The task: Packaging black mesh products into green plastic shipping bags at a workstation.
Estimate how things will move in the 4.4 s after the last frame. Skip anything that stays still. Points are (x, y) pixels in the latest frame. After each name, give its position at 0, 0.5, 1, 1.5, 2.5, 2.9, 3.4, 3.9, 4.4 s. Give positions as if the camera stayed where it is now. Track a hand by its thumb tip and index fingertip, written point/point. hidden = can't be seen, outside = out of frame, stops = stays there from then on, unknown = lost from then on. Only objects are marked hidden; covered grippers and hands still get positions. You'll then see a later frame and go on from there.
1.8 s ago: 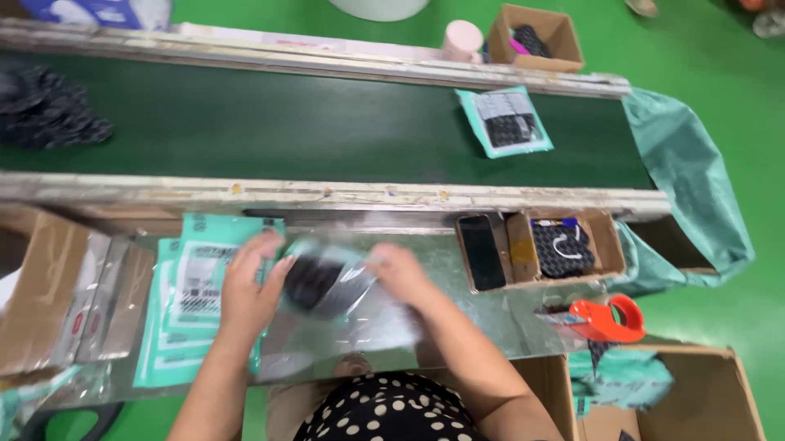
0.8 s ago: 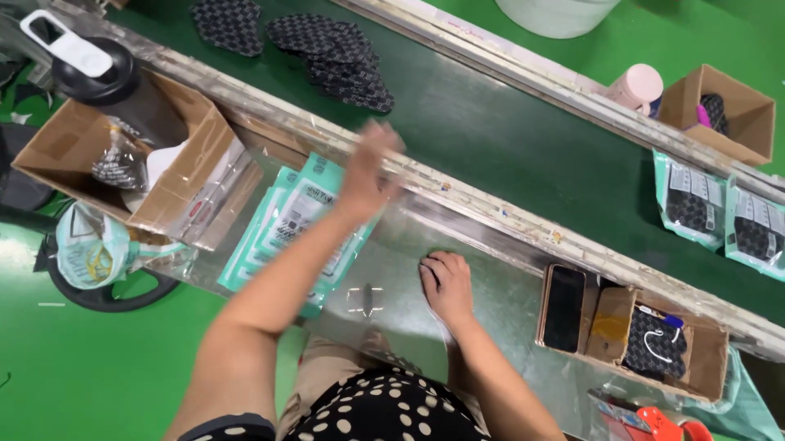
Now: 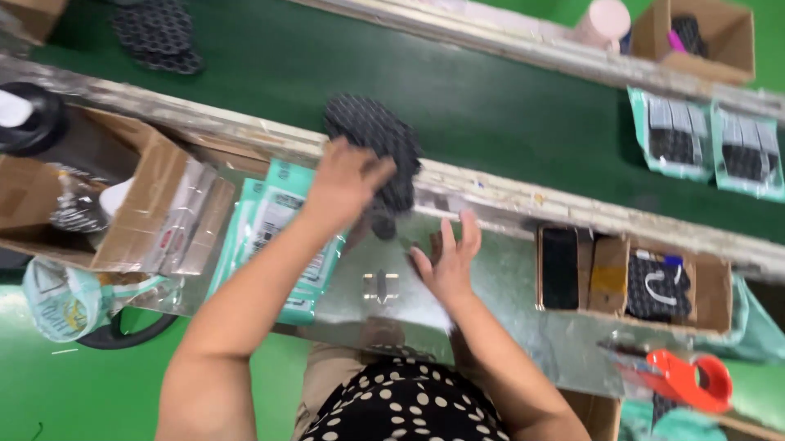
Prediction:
stack of black patterned masks: (378, 153) (429, 257) (418, 292) (428, 269) (418, 268) (393, 302) (399, 307) (393, 299) (720, 201)
green plastic bag: (290, 220) (290, 220) (290, 220) (310, 226) (370, 306) (390, 297) (401, 309) (397, 301) (712, 187)
left hand: (370, 183)/(390, 162) (401, 300)/(395, 220) (370, 276)/(400, 253) (327, 204)/(317, 197) (378, 249)/(375, 249) (410, 257)/(405, 255) (413, 270)/(413, 265) (405, 264)/(396, 259) (305, 224)/(270, 191)
right hand: (415, 249)/(445, 221) (406, 295)/(412, 250) (424, 281)/(440, 240) (436, 293)/(432, 268) (405, 298)/(408, 270) (393, 301)/(397, 295) (419, 274)/(419, 269) (421, 280)/(431, 280) (486, 251)/(485, 244)

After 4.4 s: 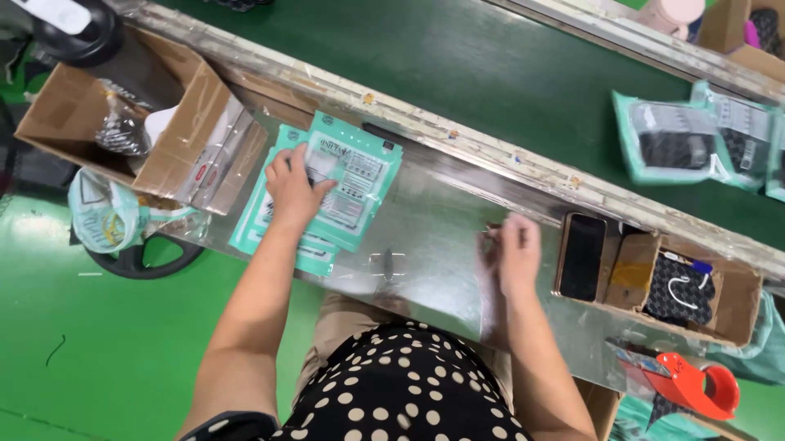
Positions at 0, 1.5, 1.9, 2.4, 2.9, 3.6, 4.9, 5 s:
stack of black patterned masks: hidden outside (428, 122) (441, 232) (434, 246) (445, 238) (434, 224) (426, 225)
green plastic bag: (347, 180) (348, 158) (348, 158) (348, 158) (348, 158) (338, 175) (396, 234) (394, 236)
left hand: (332, 181)/(301, 143) (357, 52)/(343, 15) (401, 160)/(419, 142) (418, 269)/(418, 198) (400, 241)/(416, 199) (348, 148)/(336, 137) (411, 203)/(410, 205) (411, 202)/(410, 203)
right hand: (513, 225)/(513, 218) (469, 236)/(473, 233) (457, 227)/(490, 200) (426, 269)/(434, 227) (427, 266)/(467, 219) (440, 255)/(442, 232) (424, 258)/(424, 241) (427, 258)/(422, 248)

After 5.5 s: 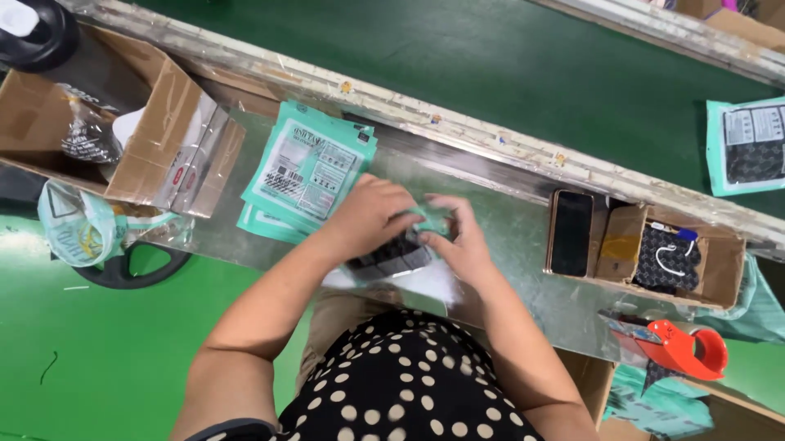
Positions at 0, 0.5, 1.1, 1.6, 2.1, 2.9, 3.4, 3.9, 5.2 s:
stack of black patterned masks: (390, 249) (402, 253) (407, 232) (500, 154) (709, 141) stops
green plastic bag: (392, 245) (409, 249) (418, 228) (509, 157) (711, 127) stops
stack of black patterned masks: outside outside outside outside outside (422, 226) (442, 220) (435, 235) (449, 215)
green plastic bag: (310, 165) (310, 165) (310, 165) (310, 165) (310, 165) (310, 165) (310, 165) (310, 165) (389, 208)
left hand: (417, 220)/(409, 213) (412, 226)/(405, 215) (401, 206)/(391, 200) (372, 150)/(361, 117) (324, 42)/outside (404, 238)/(414, 179) (415, 247)/(422, 188) (398, 229)/(412, 194) (417, 242)/(419, 225)
right hand: (422, 234)/(429, 221) (421, 237)/(428, 229) (437, 235)/(445, 232) (529, 201)/(525, 198) (450, 224)/(454, 218) (420, 261)/(451, 202) (443, 236)/(489, 190) (432, 240)/(438, 222) (418, 238)/(418, 228)

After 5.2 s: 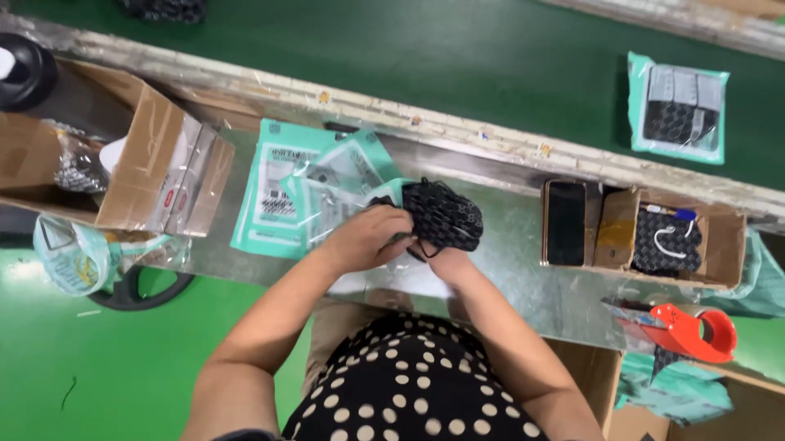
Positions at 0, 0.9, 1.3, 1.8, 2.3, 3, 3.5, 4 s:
stack of black patterned masks: (439, 216) (389, 253) (397, 271) (390, 262) (381, 260) (380, 259) (394, 262) (663, 160)
green plastic bag: (353, 218) (387, 245) (396, 269) (393, 262) (383, 259) (382, 259) (390, 261) (653, 152)
green plastic bag: (347, 172) (347, 172) (347, 172) (347, 172) (347, 172) (347, 172) (347, 172) (359, 192)
left hand: (405, 246)/(405, 229) (393, 209)/(387, 208) (410, 242)/(405, 237) (400, 238)/(396, 231) (396, 239)/(389, 233) (395, 240)/(388, 231) (406, 249)/(402, 241) (342, 183)/(315, 145)
right hand: (411, 241)/(411, 232) (414, 251)/(407, 242) (415, 245)/(419, 237) (412, 254)/(415, 228) (415, 254)/(420, 246) (427, 254)/(432, 248) (423, 256)/(426, 247) (559, 200)/(558, 196)

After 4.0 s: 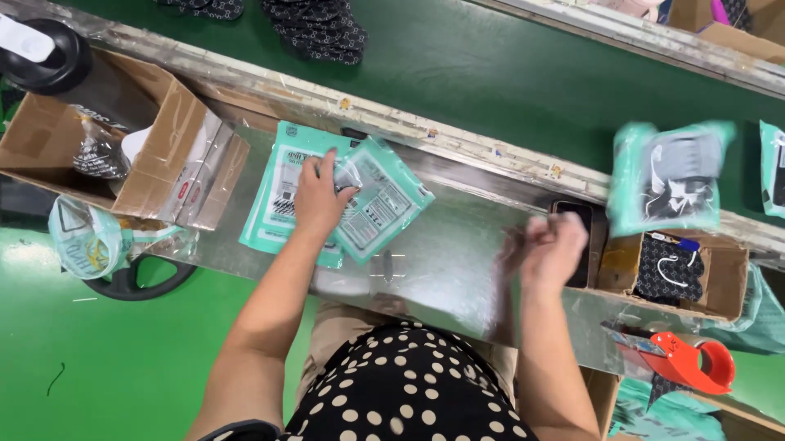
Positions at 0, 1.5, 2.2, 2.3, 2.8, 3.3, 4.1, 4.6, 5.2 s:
stack of black patterned masks: (677, 186) (720, 142) (720, 142) (720, 142) (720, 142) (720, 142) (720, 142) (720, 142) hidden
green plastic bag: (669, 178) (716, 137) (716, 137) (716, 137) (716, 137) (716, 137) (716, 137) (716, 137) hidden
stack of black patterned masks: (315, 29) (458, 189) (443, 231) (449, 229) (443, 243) (449, 237) (430, 238) (415, 240) (421, 264)
green plastic bag: (374, 198) (305, 182) (305, 182) (305, 182) (305, 182) (317, 183) (397, 241) (414, 235) (421, 263)
left hand: (356, 189)/(332, 150) (412, 224)/(431, 210) (418, 267)/(419, 194) (424, 274)/(427, 195) (334, 166)/(332, 150) (352, 186)/(340, 174) (413, 221)/(412, 219) (408, 197)/(400, 197) (424, 244)/(422, 236)
right hand: (568, 220)/(568, 215) (446, 228)/(482, 193) (420, 272)/(481, 206) (423, 261)/(470, 205) (439, 264)/(440, 236) (431, 257)/(440, 237) (415, 269)/(415, 252) (430, 260)/(429, 246) (429, 247)/(429, 233)

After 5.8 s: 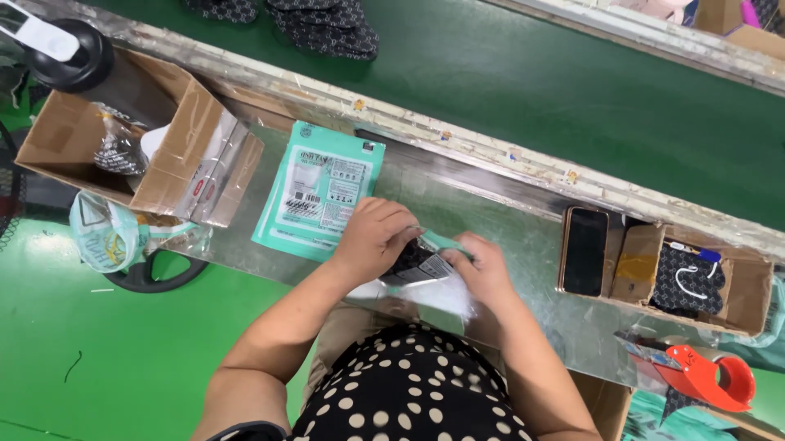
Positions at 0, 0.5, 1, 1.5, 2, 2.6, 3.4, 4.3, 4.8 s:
stack of black patterned masks: (411, 260) (704, 113) (704, 113) (704, 113) (704, 113) (704, 113) (704, 113) hidden hidden
green plastic bag: (417, 258) (704, 103) stops
stack of black patterned masks: (323, 27) (323, 27) (415, 97) (450, 239) (454, 237) (432, 244) (444, 245) (450, 250) (439, 255)
green plastic bag: (324, 186) (324, 186) (324, 186) (324, 186) (324, 186) (324, 186) (326, 185) (440, 232) (447, 243)
left hand: (416, 230)/(413, 227) (360, 69)/outside (402, 129)/(410, 117) (426, 263)/(427, 199) (418, 267)/(423, 209) (407, 248)/(417, 206) (348, 162)/(337, 155) (434, 219)/(436, 217) (458, 227)/(456, 219)
right hand: (445, 255)/(447, 250) (464, 240)/(472, 231) (478, 228)/(509, 203) (439, 274)/(486, 217) (442, 252)/(447, 234) (421, 255)/(437, 227) (450, 252)/(455, 241) (437, 273)/(436, 249) (436, 263)/(434, 257)

